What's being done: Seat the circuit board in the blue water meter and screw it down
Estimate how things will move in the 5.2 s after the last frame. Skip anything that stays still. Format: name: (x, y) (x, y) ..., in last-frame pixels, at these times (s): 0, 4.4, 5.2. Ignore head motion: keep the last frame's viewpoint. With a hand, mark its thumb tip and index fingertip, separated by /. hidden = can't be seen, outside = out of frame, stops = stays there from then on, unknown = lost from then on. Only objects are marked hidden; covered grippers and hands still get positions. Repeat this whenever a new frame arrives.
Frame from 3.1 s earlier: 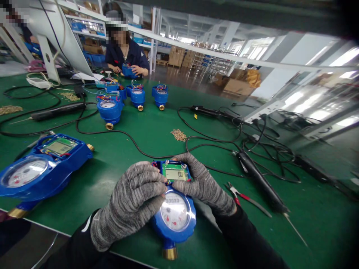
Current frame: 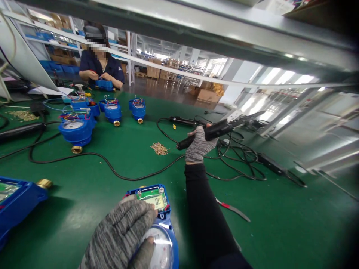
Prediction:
black electric screwdriver: (208, 134) hidden (252, 148)
left hand: (141, 234)/(153, 213) (153, 247)/(152, 213) (155, 244)/(153, 215)

